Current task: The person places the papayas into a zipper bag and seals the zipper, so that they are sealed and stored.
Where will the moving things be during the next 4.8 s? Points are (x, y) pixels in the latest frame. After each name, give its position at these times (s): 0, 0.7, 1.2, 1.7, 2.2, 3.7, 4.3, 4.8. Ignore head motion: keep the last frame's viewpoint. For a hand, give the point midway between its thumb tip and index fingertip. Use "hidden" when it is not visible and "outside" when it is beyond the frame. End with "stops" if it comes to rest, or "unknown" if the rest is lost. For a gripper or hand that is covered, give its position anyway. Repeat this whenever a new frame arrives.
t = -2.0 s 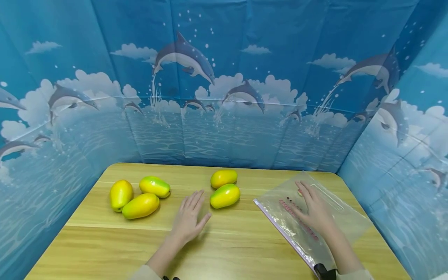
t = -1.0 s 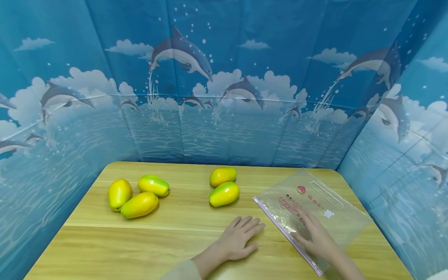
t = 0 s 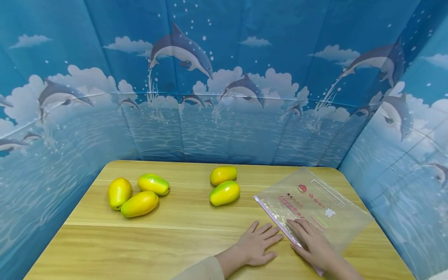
right hand: (295, 232) (296, 231) (296, 231) (296, 231) (299, 238) (305, 246) (308, 243) (308, 231)

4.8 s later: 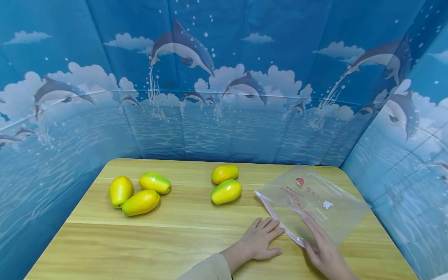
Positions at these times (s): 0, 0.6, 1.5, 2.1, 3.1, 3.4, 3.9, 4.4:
yellow-green papaya: (226, 192) (226, 192) (226, 192) (226, 192) (226, 192) (226, 191) (227, 193) (248, 202)
left hand: (291, 240) (288, 238) (282, 229) (239, 196) (225, 195) (225, 195) (227, 196) (246, 205)
right hand: (311, 231) (312, 219) stops

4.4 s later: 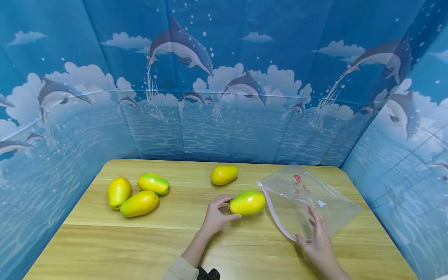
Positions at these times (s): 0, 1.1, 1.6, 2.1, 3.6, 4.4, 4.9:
yellow-green papaya: (248, 203) (281, 213) (286, 214) (289, 213) (295, 209) stops
left hand: (245, 206) (280, 215) (288, 216) (288, 215) (292, 212) (261, 204) (229, 184)
right hand: (310, 222) (305, 223) stops

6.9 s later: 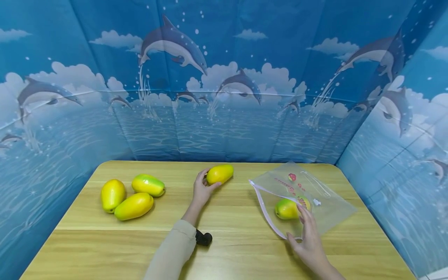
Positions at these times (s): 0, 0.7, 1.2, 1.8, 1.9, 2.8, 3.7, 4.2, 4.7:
yellow papaya: (220, 174) (231, 181) (249, 204) (260, 206) (260, 205) (270, 211) (279, 211) (281, 210) (284, 211)
left hand: (222, 175) (231, 183) (247, 204) (260, 206) (261, 205) (272, 210) (279, 210) (282, 210) (285, 211)

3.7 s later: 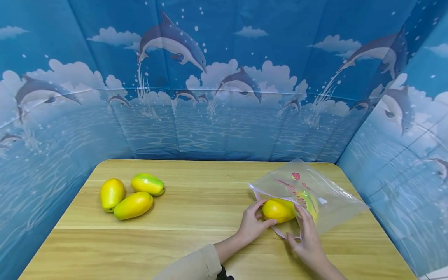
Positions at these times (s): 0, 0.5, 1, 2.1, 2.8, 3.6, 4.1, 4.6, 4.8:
left hand: (280, 210) (283, 209) (286, 211) (290, 209) (274, 209) (222, 207) (177, 199) (139, 203) (134, 206)

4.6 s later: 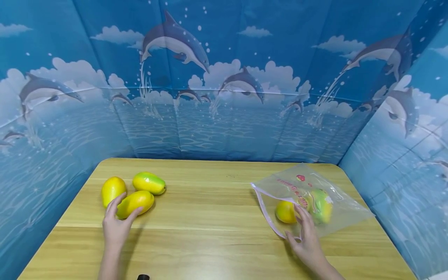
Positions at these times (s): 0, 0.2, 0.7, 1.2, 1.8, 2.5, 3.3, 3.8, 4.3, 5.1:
yellow papaya: (135, 204) (135, 204) (135, 204) (136, 204) (137, 205) (167, 202) (215, 202) (234, 206) (249, 210) (261, 211)
left hand: (140, 202) (135, 204) (132, 208) (134, 209) (135, 211) (164, 208) (214, 206) (233, 208) (248, 211) (261, 212)

